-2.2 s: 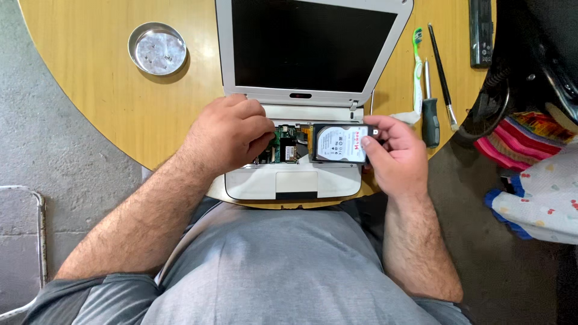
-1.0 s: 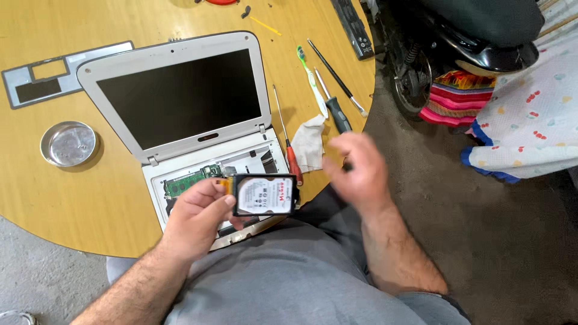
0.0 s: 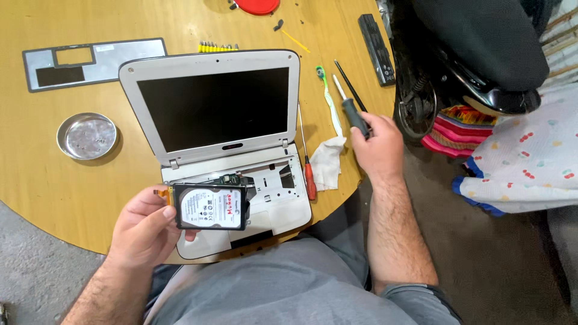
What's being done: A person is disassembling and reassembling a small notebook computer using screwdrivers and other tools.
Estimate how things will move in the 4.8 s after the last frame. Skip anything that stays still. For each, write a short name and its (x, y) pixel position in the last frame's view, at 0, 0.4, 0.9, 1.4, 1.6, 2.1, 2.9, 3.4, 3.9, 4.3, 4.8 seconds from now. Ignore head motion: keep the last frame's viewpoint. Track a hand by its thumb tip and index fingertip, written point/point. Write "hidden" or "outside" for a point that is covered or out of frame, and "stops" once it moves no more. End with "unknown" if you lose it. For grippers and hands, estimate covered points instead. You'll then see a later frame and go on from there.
hard drive with white label: (210, 208) (208, 207) (197, 213) (214, 218) (217, 221) (223, 224) (261, 205) (307, 204) (363, 126) (362, 101) (361, 107)
dark-handled flathead screwdriver: (350, 107) (347, 71) (344, 94) (307, 102) (301, 109) stops
thin black paintbrush: (351, 88) (351, 88) (351, 88) (351, 88) (351, 88) (344, 95) (313, 109) stops
left hand: (173, 211)/(183, 197) (171, 211)/(174, 194) (159, 216)/(162, 194) (178, 219)/(184, 200) (181, 222)/(188, 206) (185, 222)/(194, 211) (225, 204)/(234, 203) (279, 183)/(286, 181) (216, 183)/(218, 167) (160, 197)/(161, 200) (176, 197)/(173, 200)
right hand: (355, 131)/(363, 115) (354, 92)/(356, 77) (351, 117)/(354, 100) (304, 129)/(312, 115) (347, 117)/(346, 108) (359, 126)/(355, 126) (325, 130)/(332, 118) (295, 240)/(313, 186) (352, 139)/(369, 123) (351, 112)/(369, 102) (317, 177)/(315, 157)

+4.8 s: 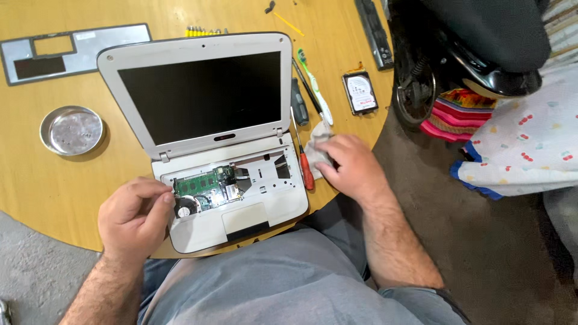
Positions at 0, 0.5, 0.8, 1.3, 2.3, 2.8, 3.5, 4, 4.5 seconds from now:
white cloth wipe: (318, 150) (320, 155) (330, 157) (257, 237) outside outside stops
left hand: (169, 192)/(167, 195) (173, 194)/(174, 191) (175, 194)/(175, 192) (252, 276)/(242, 224) outside outside (207, 236)/(193, 210) (214, 235)/(197, 212) (201, 222)/(188, 216)
right hand: (315, 167)/(312, 146) (329, 156)/(322, 142) (344, 150)/(337, 136) (284, 231)/(272, 228) (311, 207)/(310, 204) (315, 202)/(314, 199) (307, 199)/(309, 196) (306, 184)/(303, 181) (305, 180)/(305, 178)

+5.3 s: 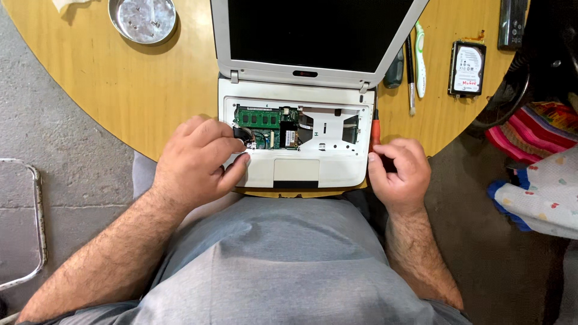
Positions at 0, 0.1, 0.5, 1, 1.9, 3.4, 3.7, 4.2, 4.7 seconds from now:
left hand: (247, 150)/(241, 149) (245, 149)/(239, 153) (244, 150)/(238, 152) (215, 139)/(209, 145) (227, 140)/(222, 140) (225, 132)/(220, 110) (224, 132)/(221, 112) (223, 131)/(224, 120) (223, 132)/(226, 124)
right hand: (373, 149)/(375, 148) (372, 150)/(375, 148) (366, 154)/(372, 148) (304, 170)/(317, 144) (299, 172)/(324, 149) (300, 171)/(325, 149) (300, 173)/(325, 149) (301, 173)/(325, 151) (304, 172)/(324, 154)

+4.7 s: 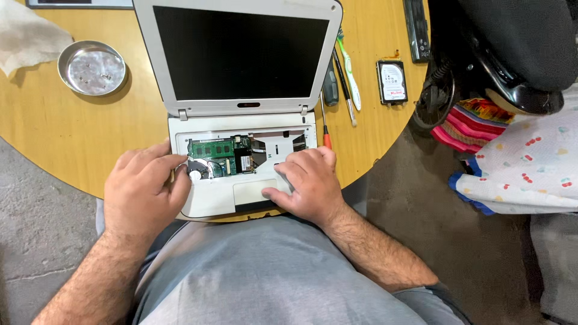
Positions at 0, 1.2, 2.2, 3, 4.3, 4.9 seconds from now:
right hand: (262, 193)/(279, 173) (326, 161)/(327, 156) (320, 192)/(307, 152) (329, 185)/(314, 157) (259, 211)/(263, 168) (254, 210)/(265, 168)

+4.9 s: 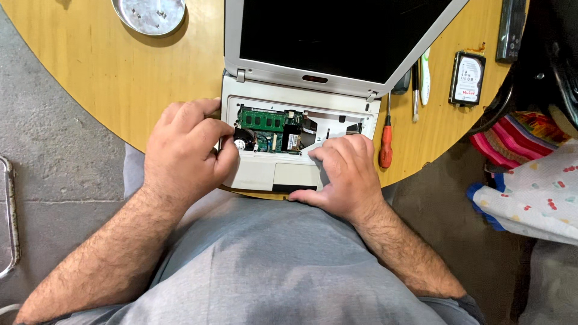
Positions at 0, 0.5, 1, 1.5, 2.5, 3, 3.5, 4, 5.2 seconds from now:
small white notebook computer: (310, 89) (309, 88) (306, 86) (307, 87) (306, 87) (307, 87) (309, 89) (317, 92) (358, 90)
left hand: (227, 134)/(227, 132) (243, 142)/(238, 123) (294, 200)/(292, 159) (299, 201)/(287, 160) (301, 200)/(285, 160) (306, 199)/(290, 156) (304, 207)/(307, 152) outside (216, 111)/(208, 99)
right hand: (290, 194)/(312, 153) (287, 199)/(311, 155) (327, 200)/(350, 162) (329, 196)/(350, 161) (302, 199)/(314, 158) (303, 197)/(315, 159) (310, 204)/(322, 162) (351, 197)/(362, 175) (431, 208)/(461, 181)

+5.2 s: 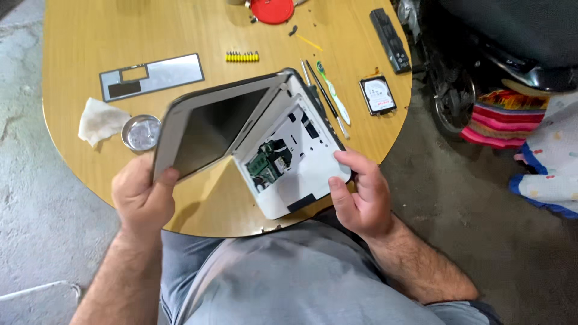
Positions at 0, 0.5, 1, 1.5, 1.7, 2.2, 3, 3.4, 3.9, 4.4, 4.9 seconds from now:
dark-handled flathead screwdriver: (307, 79) (307, 79) (307, 79) (307, 79) (307, 79) (318, 84) (436, 188) (423, 188) (383, 194) (366, 185) (366, 194)
small white notebook computer: (257, 128) (247, 122) (249, 122) (246, 123) (246, 123) (240, 129) (238, 151) (242, 151) (235, 151) (241, 154) (240, 162)
left hand: (176, 170)/(171, 165) (176, 160)/(177, 145) (178, 173)/(171, 163) (157, 202)/(90, 190) (123, 153)/(83, 120) (153, 195)/(139, 168) (243, 133)/(256, 107) (289, 119)/(304, 109) (281, 132)/(342, 111) (253, 126)/(283, 107) (297, 126)/(305, 127)
right hand: (337, 182)/(342, 155) (323, 179)/(316, 157) (364, 161)/(364, 139) (327, 147)/(326, 134) (317, 126)/(308, 115) (323, 99)/(321, 97) (415, 197)/(461, 195) (418, 211)/(430, 190) (361, 203)/(374, 189) (354, 198)/(376, 174) (339, 194)/(345, 169)

